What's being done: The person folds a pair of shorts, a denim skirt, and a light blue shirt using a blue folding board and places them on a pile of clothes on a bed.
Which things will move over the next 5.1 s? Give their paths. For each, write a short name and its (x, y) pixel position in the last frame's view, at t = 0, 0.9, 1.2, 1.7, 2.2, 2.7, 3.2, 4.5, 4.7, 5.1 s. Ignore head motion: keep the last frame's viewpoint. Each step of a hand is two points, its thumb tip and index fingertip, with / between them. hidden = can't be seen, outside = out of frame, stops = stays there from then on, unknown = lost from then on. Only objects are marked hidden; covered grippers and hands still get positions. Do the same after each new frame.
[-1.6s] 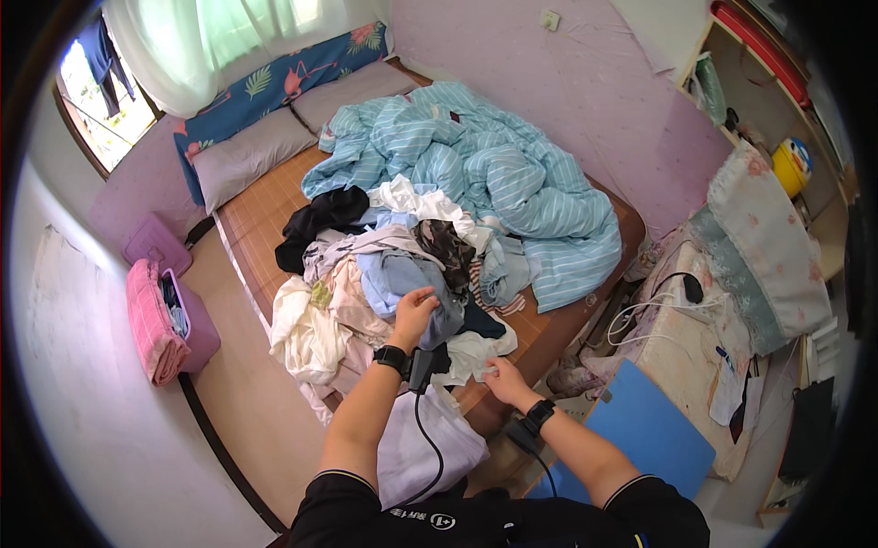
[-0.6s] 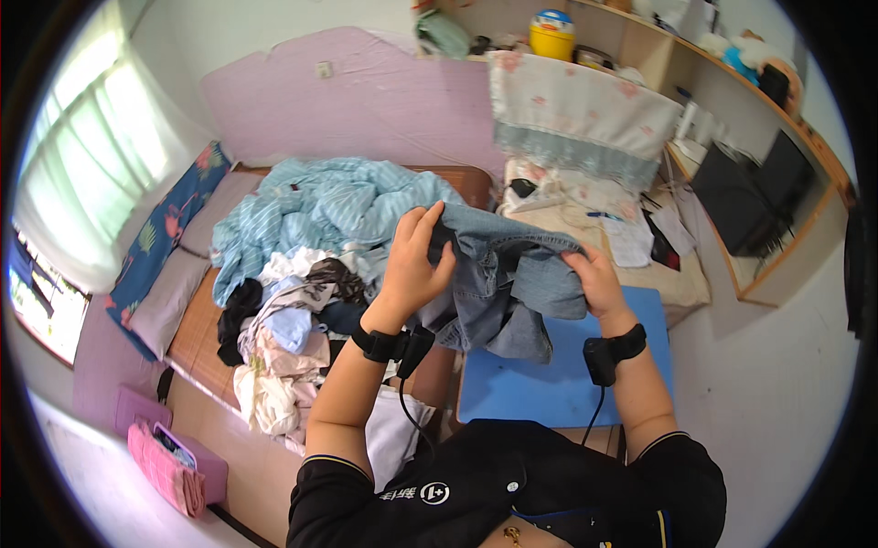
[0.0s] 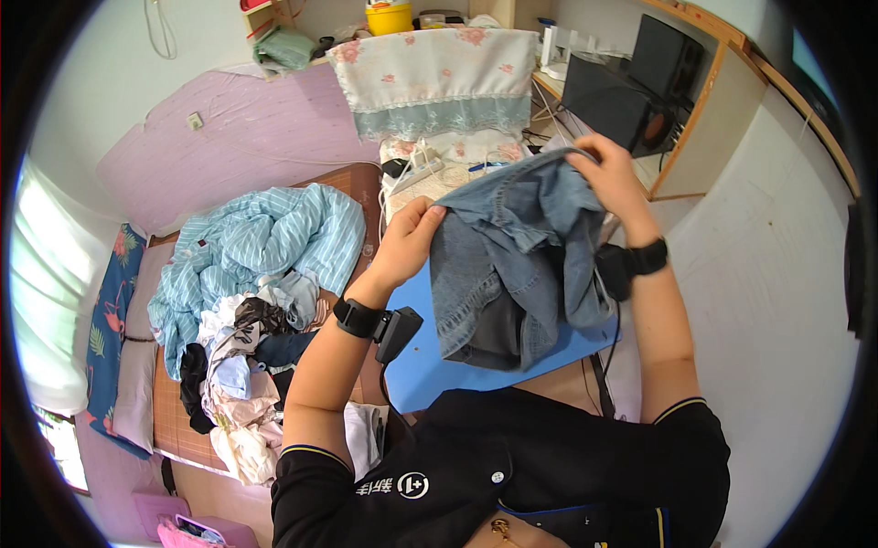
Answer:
blue denim short-sleeved shirt: (519, 253) (487, 310) (498, 284) (490, 295) (491, 302) (484, 260) (484, 177) (483, 314) stops
left hand: (440, 204)/(442, 217) (426, 343)/(423, 330) (386, 301)/(385, 299) (410, 337)/(397, 335) (397, 312)/(409, 309) (347, 255)/(361, 255) (328, 162)/(341, 156) (375, 300)/(376, 311) (382, 296)/(381, 308) (358, 310)/(361, 315)
right hand: (571, 154)/(576, 147) (549, 352)/(549, 336) (610, 292)/(608, 283) (582, 293)/(579, 283) (549, 343)/(555, 318) (621, 259)/(609, 252) (644, 150)/(632, 140) (577, 276)/(576, 289) (572, 274)/(572, 285) (589, 281)/(585, 282)

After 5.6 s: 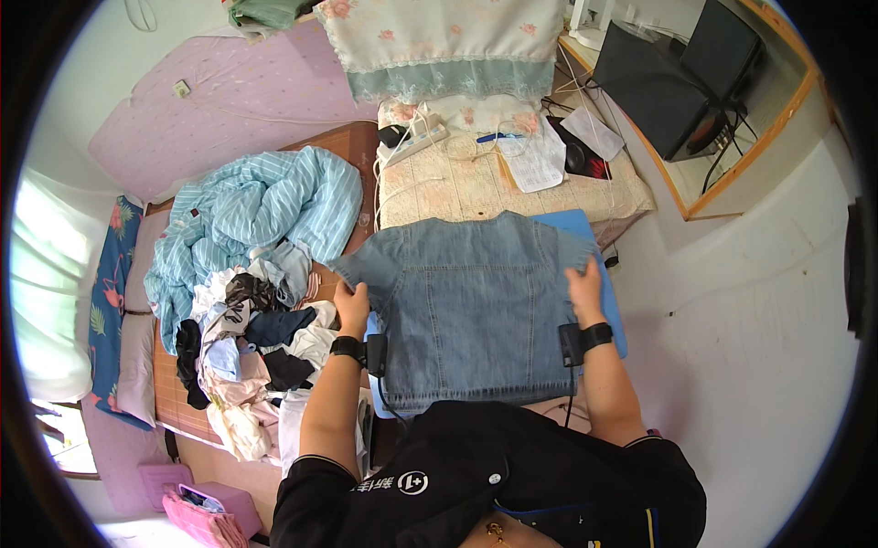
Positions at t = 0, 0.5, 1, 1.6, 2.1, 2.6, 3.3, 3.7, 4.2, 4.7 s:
left hand: (365, 281)/(362, 276) (425, 295)/(424, 288) (426, 335)/(421, 304) (535, 253)/(519, 247) (510, 252)/(498, 260) (471, 283)/(460, 285) (381, 266)/(377, 261) (416, 268)/(411, 252) (480, 292)/(470, 292) (445, 279)/(428, 251)
right hand: (565, 270)/(575, 251) (524, 288)/(525, 279) (513, 320)/(518, 292) (531, 318)/(537, 301) (543, 307)/(548, 290) (502, 266)/(507, 247) (532, 235)/(538, 234) (529, 239)/(530, 230) (530, 244)/(534, 229) (500, 272)/(508, 245)

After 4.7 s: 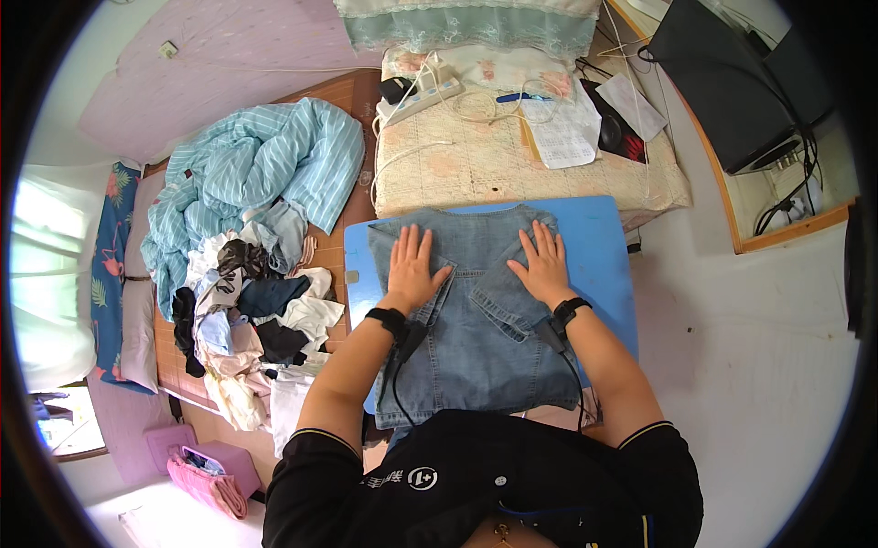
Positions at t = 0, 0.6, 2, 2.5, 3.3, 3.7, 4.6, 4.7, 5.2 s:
blue denim short-sleeved shirt: (473, 311) (474, 310) (472, 318) (464, 306) (456, 299) (457, 297) (449, 271) stops
left hand: (447, 264)/(430, 230) (447, 302)/(432, 261) (384, 410)/(401, 391) (372, 331)/(367, 329) (345, 273)/(355, 280) (351, 282)/(353, 288) (350, 286)/(343, 290) (351, 288)/(342, 289) (448, 338)/(454, 307)
right hand: (513, 259)/(525, 228) (507, 253)/(526, 215) (574, 374)/(580, 340) (591, 347)/(583, 321) (563, 255)/(560, 264) (555, 264)/(553, 264) (538, 274)/(542, 265) (536, 277)/(543, 269) (533, 288)/(542, 284)

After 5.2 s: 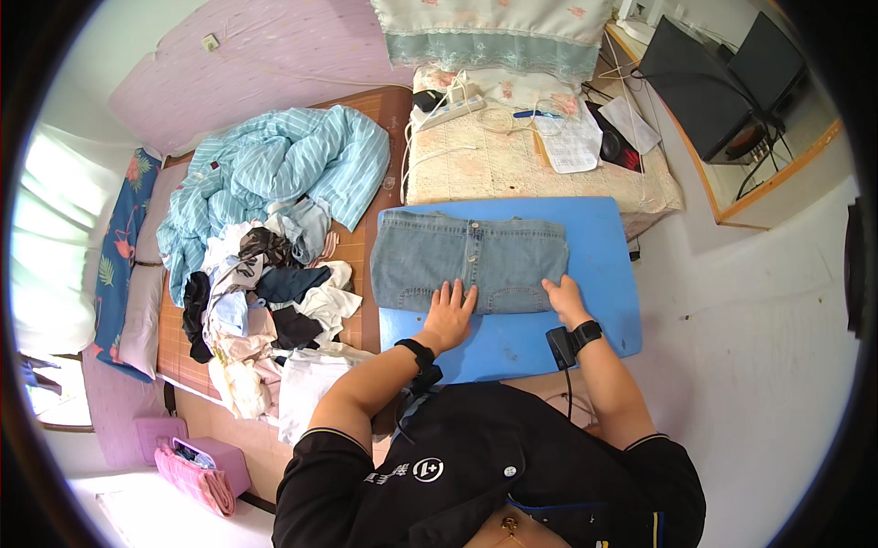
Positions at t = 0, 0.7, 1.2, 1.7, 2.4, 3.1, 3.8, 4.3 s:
blue denim short-sleeved shirt: (469, 262) (505, 285) (497, 265) (541, 249) (478, 282) (432, 304) (288, 428) (284, 420)
left hand: (468, 317)/(476, 286) (465, 242)/(483, 219) (455, 210)/(471, 190) (471, 207)/(478, 205) (482, 296)/(475, 261) (422, 297)/(415, 294) (321, 437)/(316, 441) (358, 418)/(317, 411)
right hand: (546, 276)/(553, 276) (515, 302)/(530, 310) (519, 279)/(531, 245) (538, 285)/(546, 251) (501, 278)/(504, 251) (480, 277)/(485, 268) (319, 387)/(312, 369) (354, 401)/(328, 386)

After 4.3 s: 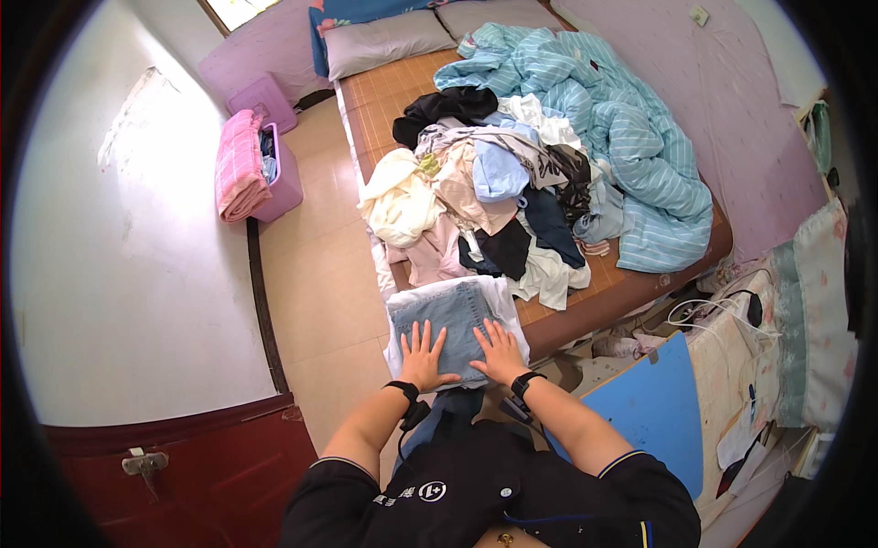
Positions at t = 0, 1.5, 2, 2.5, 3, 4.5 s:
blue denim short-sleeved shirt: (446, 329) (479, 327) stops
light blue shirt: (498, 170) (503, 169) (543, 155) (694, 239) (740, 470) (648, 475)
left hand: (458, 376)/(442, 326) (471, 272)/(464, 269) (489, 230)/(482, 224) (606, 248)/(575, 191) (693, 323)/(688, 323) (654, 381)/(640, 379)
right hand: (473, 360)/(477, 326) (499, 200)/(505, 189) (576, 144)/(567, 135) (773, 240)/(774, 211) unknown

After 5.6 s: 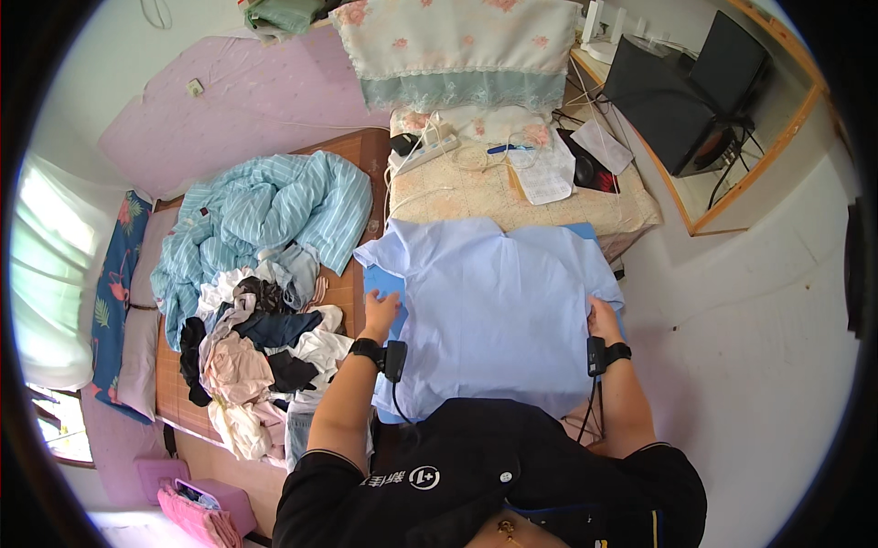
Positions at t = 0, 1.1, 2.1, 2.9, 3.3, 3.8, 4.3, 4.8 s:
light blue shirt: (494, 312) (499, 326) (487, 323) (482, 324) (481, 325) (476, 335) (493, 334) (492, 332)
left hand: (396, 288)/(382, 286) (376, 276)/(371, 286) (360, 266)/(358, 269) (347, 276)/(353, 271) (349, 275)/(351, 267) (421, 297)/(415, 285) (455, 353)/(450, 341) (457, 340)/(451, 341)
right hand: (591, 291)/(596, 303) (637, 303)/(639, 301) (562, 335)/(558, 309) (487, 319)/(488, 316) (491, 323)/(495, 320) (522, 304)/(512, 314) (535, 320)/(549, 312) (548, 326)/(552, 301)

